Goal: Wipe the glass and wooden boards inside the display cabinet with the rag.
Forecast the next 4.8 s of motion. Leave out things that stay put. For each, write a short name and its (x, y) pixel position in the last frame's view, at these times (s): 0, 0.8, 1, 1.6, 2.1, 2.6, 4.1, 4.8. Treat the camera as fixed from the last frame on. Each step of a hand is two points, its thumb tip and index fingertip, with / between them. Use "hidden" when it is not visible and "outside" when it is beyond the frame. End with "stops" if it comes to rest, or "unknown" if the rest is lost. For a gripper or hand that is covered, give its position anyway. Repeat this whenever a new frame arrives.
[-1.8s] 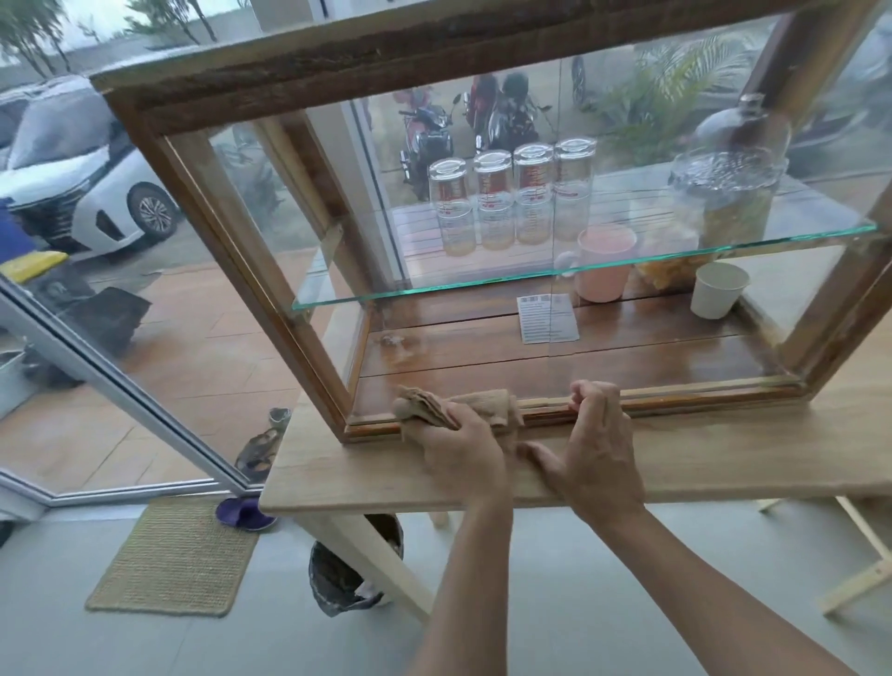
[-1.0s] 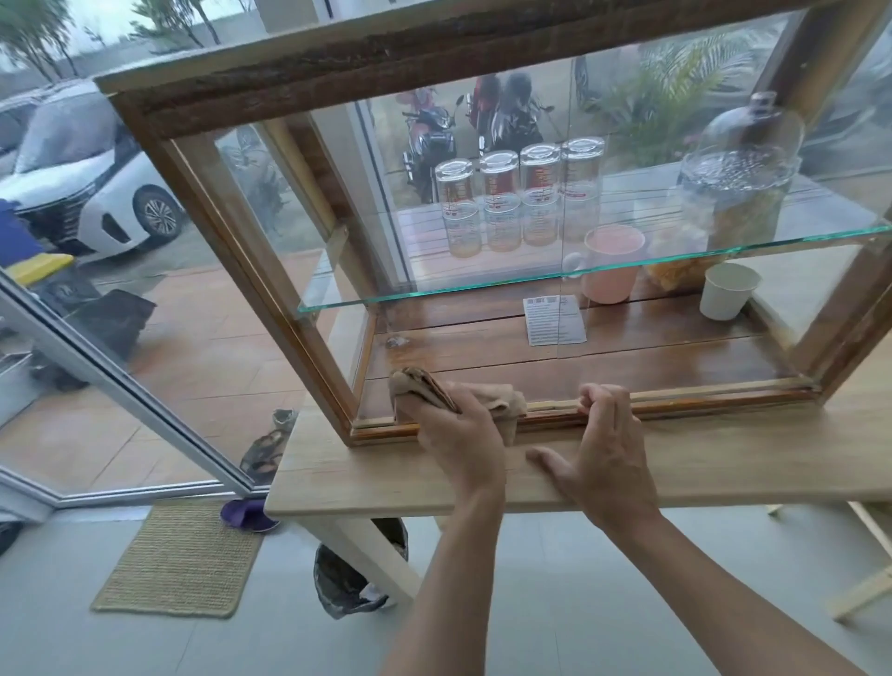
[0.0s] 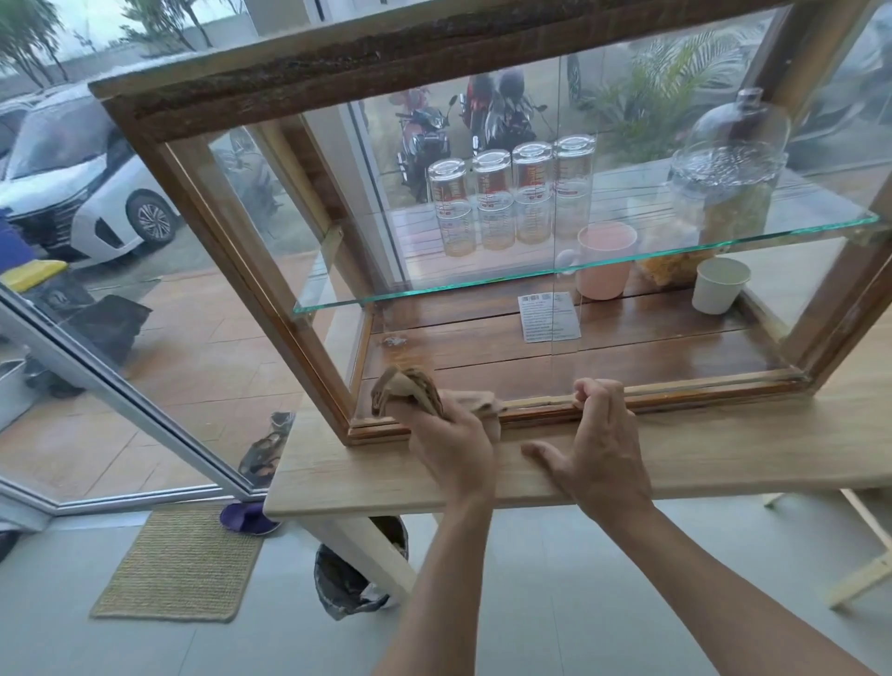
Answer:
brown cloth rag: (429, 399) (370, 367) (404, 392) (338, 343) (402, 314) (512, 173) (525, 376) (524, 387)
left hand: (427, 394)/(392, 385) (363, 355)/(334, 352) (422, 386)/(386, 377) (340, 330)/(308, 325) (416, 321)/(395, 304) (481, 214)/(504, 178) (508, 387)/(539, 371) (506, 398)/(539, 379)

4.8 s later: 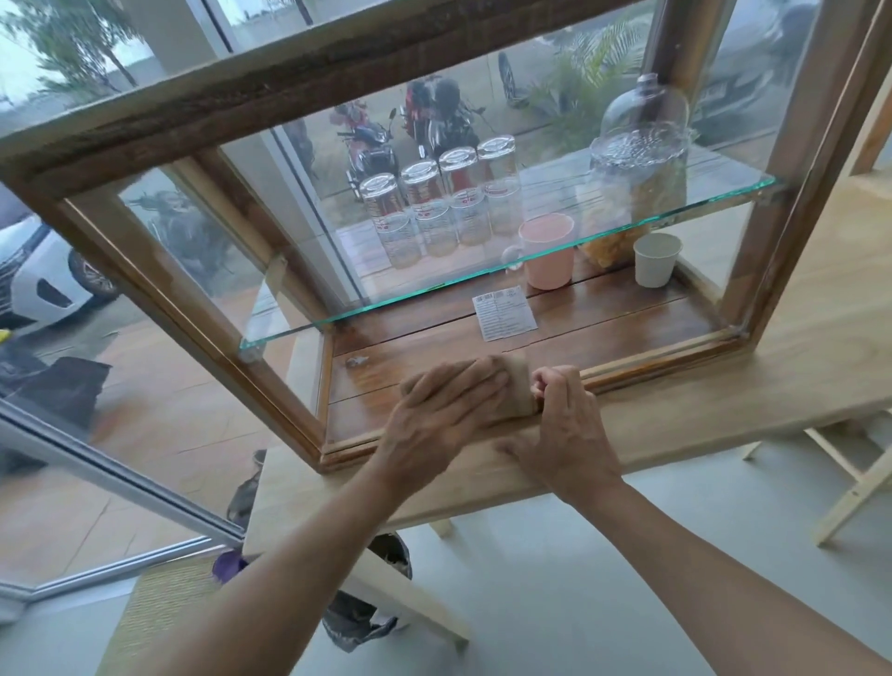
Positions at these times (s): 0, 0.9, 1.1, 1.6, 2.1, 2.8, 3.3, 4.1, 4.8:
brown cloth rag: (485, 386) (420, 355) (475, 402) (468, 379) (439, 343) (465, 365) (406, 296) (364, 369) (390, 389)
left hand: (469, 399)/(499, 375) (396, 370)/(423, 343) (462, 417)/(485, 390) (447, 386)/(474, 363) (413, 352)/(440, 324) (439, 382)/(473, 349) (360, 324)/(389, 277) (390, 431)/(342, 370) (440, 424)/(386, 371)

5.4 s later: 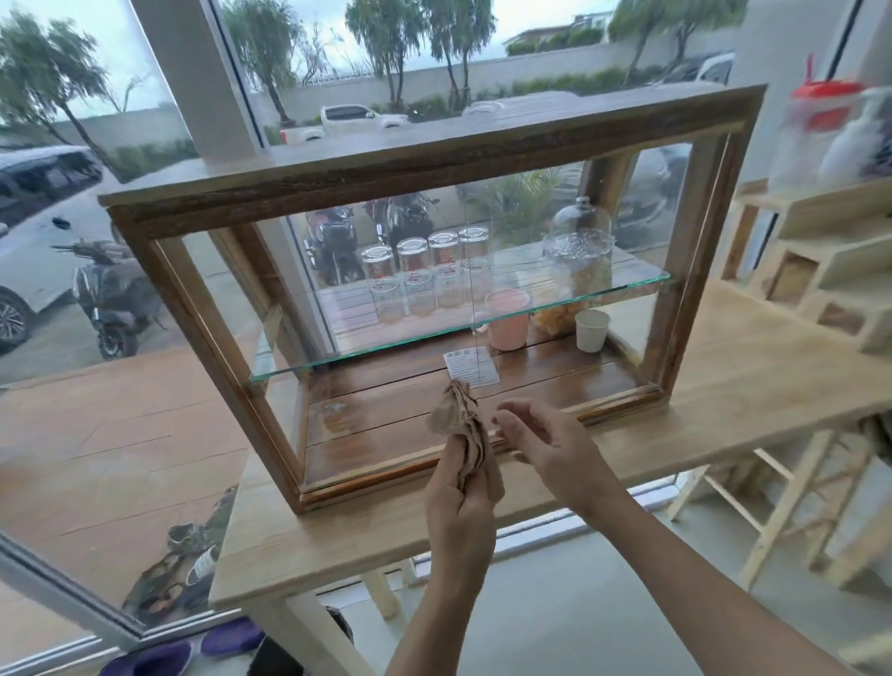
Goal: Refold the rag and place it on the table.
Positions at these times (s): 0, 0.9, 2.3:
brown cloth rag: (461, 425) (792, 365) (714, 364)
left hand: (477, 470)/(492, 425) (798, 366)/(811, 398) (696, 354)/(686, 336)
right hand: (497, 415)/(491, 411) (808, 356)/(786, 370) (718, 344)/(702, 328)

